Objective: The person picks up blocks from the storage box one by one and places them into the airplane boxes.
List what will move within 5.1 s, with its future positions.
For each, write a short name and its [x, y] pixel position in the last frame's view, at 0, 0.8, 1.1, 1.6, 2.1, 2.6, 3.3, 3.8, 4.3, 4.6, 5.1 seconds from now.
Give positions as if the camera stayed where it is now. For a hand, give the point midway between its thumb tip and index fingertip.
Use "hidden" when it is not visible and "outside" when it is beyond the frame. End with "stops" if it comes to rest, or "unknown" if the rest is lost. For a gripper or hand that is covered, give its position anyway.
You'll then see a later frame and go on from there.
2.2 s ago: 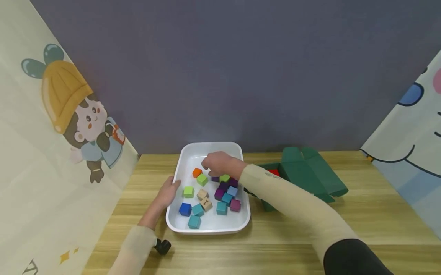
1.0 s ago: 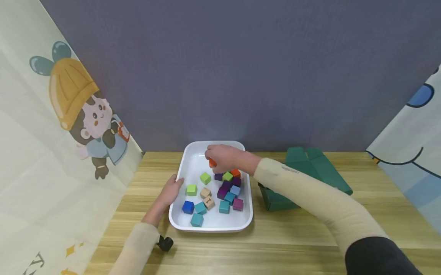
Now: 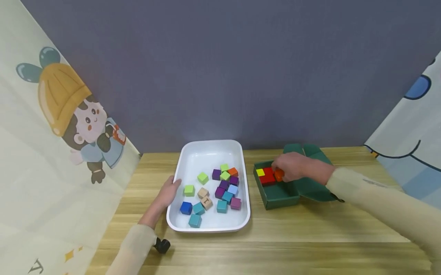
dark purple cube: [216, 175] [216, 175] [216, 175] [216, 175] [216, 175] [216, 177] [224, 165] [258, 170] [266, 181] [265, 183] [265, 186]
right hand: [283, 177] [282, 178] [254, 173] [217, 167] [221, 169] [214, 176] [226, 169] [262, 174] [268, 182] [267, 184] [264, 186]

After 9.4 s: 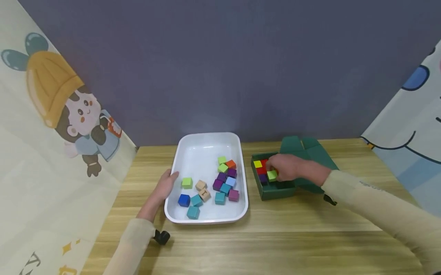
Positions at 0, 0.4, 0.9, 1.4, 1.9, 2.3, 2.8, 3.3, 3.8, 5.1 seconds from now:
lime green cube: [222, 160] [222, 160] [222, 160] [222, 160] [222, 160] [222, 160] [224, 159] [225, 157] [249, 152] [277, 177]
right hand: [275, 178] [275, 179] [276, 181] [277, 179] [255, 168] [222, 157] [221, 160] [223, 156] [249, 156] [282, 182]

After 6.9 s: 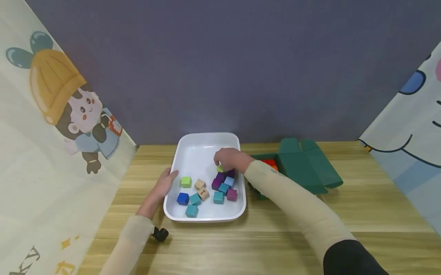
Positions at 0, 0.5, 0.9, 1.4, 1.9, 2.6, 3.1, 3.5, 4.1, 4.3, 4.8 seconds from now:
lime green cube: [220, 169] [217, 169] [221, 166] [226, 160] [260, 171] [262, 183] [261, 185] stops
right hand: [223, 169] [221, 172] [221, 169] [229, 163] [265, 173] [264, 186] [263, 186] [264, 186] [262, 184] [248, 181] [190, 187]

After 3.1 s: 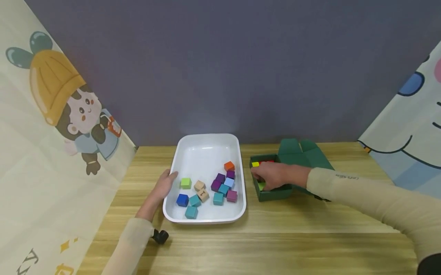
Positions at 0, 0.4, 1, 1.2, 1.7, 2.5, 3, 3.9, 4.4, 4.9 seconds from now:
lime green cube: [185, 183] [185, 183] [185, 183] [185, 183] [185, 183] [185, 186] [191, 181] [261, 178] [271, 181] [270, 184]
right hand: [263, 187] [264, 187] [263, 184] [248, 182] [190, 188] [184, 188] [192, 185] [262, 180] [274, 183] [273, 186]

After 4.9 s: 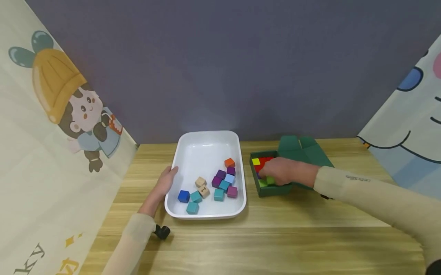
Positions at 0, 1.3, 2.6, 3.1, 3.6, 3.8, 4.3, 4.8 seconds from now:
orange cube: [229, 163] [229, 163] [229, 160] [235, 153] [272, 159] [276, 167] [278, 174] hidden
right hand: [273, 182] [268, 173] [226, 163] [237, 159] [275, 170] [281, 175] [285, 179] [281, 176]

